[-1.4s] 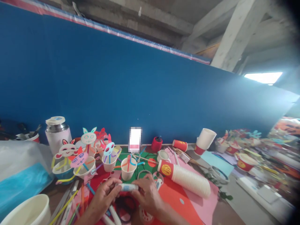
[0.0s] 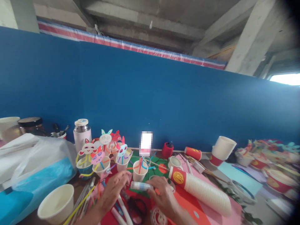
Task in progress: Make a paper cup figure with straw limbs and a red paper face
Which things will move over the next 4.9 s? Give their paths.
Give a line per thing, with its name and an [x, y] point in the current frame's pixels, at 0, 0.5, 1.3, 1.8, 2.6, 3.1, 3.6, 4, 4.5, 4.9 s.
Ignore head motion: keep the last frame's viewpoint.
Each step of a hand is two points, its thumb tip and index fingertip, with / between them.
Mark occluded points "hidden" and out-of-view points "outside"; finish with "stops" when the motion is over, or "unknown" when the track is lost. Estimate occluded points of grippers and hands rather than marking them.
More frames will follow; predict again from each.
white glue stick: [141, 186] [146, 190] [145, 189] [142, 189] [144, 189] [146, 189] stops
white paper cup with orange and blue straws: [140, 172] [140, 172] [140, 172] [140, 172] [140, 172] [142, 170] [140, 178] stops
left hand: [128, 175]/[131, 178] [126, 172]/[128, 173] [135, 173]/[133, 189] unknown
right hand: [148, 188]/[145, 187] [153, 188]/[150, 186] [151, 189]/[150, 188] [149, 190]/[149, 189] [151, 181]/[149, 180] [149, 174]/[147, 175] [147, 179]/[147, 181] [145, 181]/[145, 184] [146, 178]/[145, 181] [145, 179]/[143, 181]

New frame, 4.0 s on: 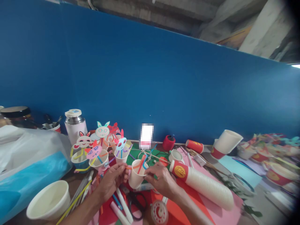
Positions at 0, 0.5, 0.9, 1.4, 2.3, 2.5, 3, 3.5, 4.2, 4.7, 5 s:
white paper cup with orange and blue straws: [137, 175] [139, 173] [138, 174] [137, 179] [141, 188] [141, 188] [142, 196] [141, 195] [141, 190] [139, 184] [140, 186]
left hand: [128, 168]/[128, 168] [128, 167]/[129, 163] [134, 175]/[134, 166] [136, 179]/[136, 169] [141, 187]/[140, 177] [140, 187]/[140, 176] [140, 191]/[145, 179] [139, 191]/[144, 178] [138, 186]/[141, 176] [138, 182]/[140, 172] [140, 185]/[141, 175]
right hand: [146, 176]/[145, 179] [146, 173]/[146, 176] [145, 174]/[143, 177] [152, 162]/[148, 161] [145, 169]/[150, 175] [146, 168]/[147, 172] [153, 160]/[146, 156] [151, 161]/[146, 162] [153, 157]/[148, 159] [147, 162]/[145, 165] [145, 166]/[148, 171]

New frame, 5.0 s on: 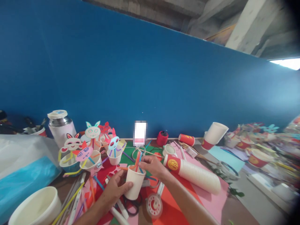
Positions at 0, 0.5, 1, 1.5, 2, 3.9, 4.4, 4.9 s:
white paper cup with orange and blue straws: [134, 183] [139, 172] [137, 195] [129, 212] [128, 211] [100, 221] [103, 213] hidden
left hand: [133, 182]/[135, 172] [119, 165]/[123, 165] [122, 168]/[126, 168] [126, 175]/[126, 181] [125, 173]/[124, 179] [113, 167]/[118, 169] [112, 170]/[115, 173] unknown
right hand: [138, 163]/[142, 168] [144, 155]/[147, 161] [136, 172]/[143, 175] [129, 184]/[135, 187] [148, 151]/[146, 155] [153, 155]/[151, 154] [154, 155]/[151, 155] [155, 156]/[153, 157]

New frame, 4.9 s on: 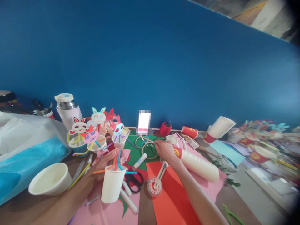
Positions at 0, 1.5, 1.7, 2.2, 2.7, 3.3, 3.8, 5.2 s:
pink paper scrap with holes: [126, 154] [126, 154] [126, 154] [124, 154] [128, 156] [129, 146] [130, 146] hidden
right hand: [157, 144]/[155, 145] [135, 165]/[135, 167] [135, 162]/[137, 164] [126, 153]/[127, 152] [134, 155]/[132, 152] [132, 148]/[131, 140] [133, 149]/[130, 141] [122, 153]/[121, 153]

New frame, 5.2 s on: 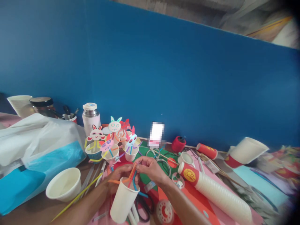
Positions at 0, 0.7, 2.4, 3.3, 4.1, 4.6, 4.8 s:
white paper cup with orange and blue straws: [124, 201] [122, 205] [123, 208] [132, 202] [137, 204] [141, 204] [140, 201]
left hand: [133, 168]/[136, 173] [135, 172]/[137, 178] [137, 174]/[139, 183] [135, 166]/[142, 171] [141, 175]/[136, 181] [142, 174]/[135, 179] [142, 171]/[135, 178]
right hand: [136, 167]/[134, 166] [137, 170]/[137, 168] [136, 171]/[138, 172] [142, 165]/[144, 167] [141, 164]/[142, 169] [142, 165]/[145, 169] [142, 161]/[147, 169]

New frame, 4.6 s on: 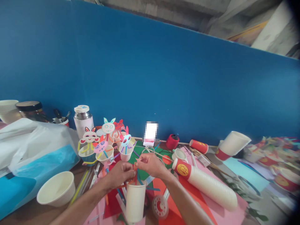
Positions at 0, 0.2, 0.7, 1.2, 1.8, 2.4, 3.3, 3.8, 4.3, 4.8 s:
white paper cup with orange and blue straws: [135, 201] [135, 198] [136, 198] [137, 198] [138, 174] [138, 172] [127, 192] [127, 185] [124, 186] [127, 184]
left hand: [137, 172]/[129, 178] [136, 170]/[130, 177] [137, 170]/[131, 177] [138, 170]/[131, 178] [125, 150]/[128, 150] [126, 152]/[128, 152] [134, 161]/[135, 161] [130, 157]/[128, 158] [130, 156]/[131, 157] [129, 155]/[129, 155]
right hand: [137, 164]/[140, 167] [137, 160]/[141, 167] [136, 162]/[139, 167] [135, 164]/[138, 167] [144, 150]/[147, 154] [144, 149]/[146, 153] [144, 151]/[140, 156] [150, 154]/[148, 156] [149, 153]/[147, 156] [144, 155]/[143, 158]

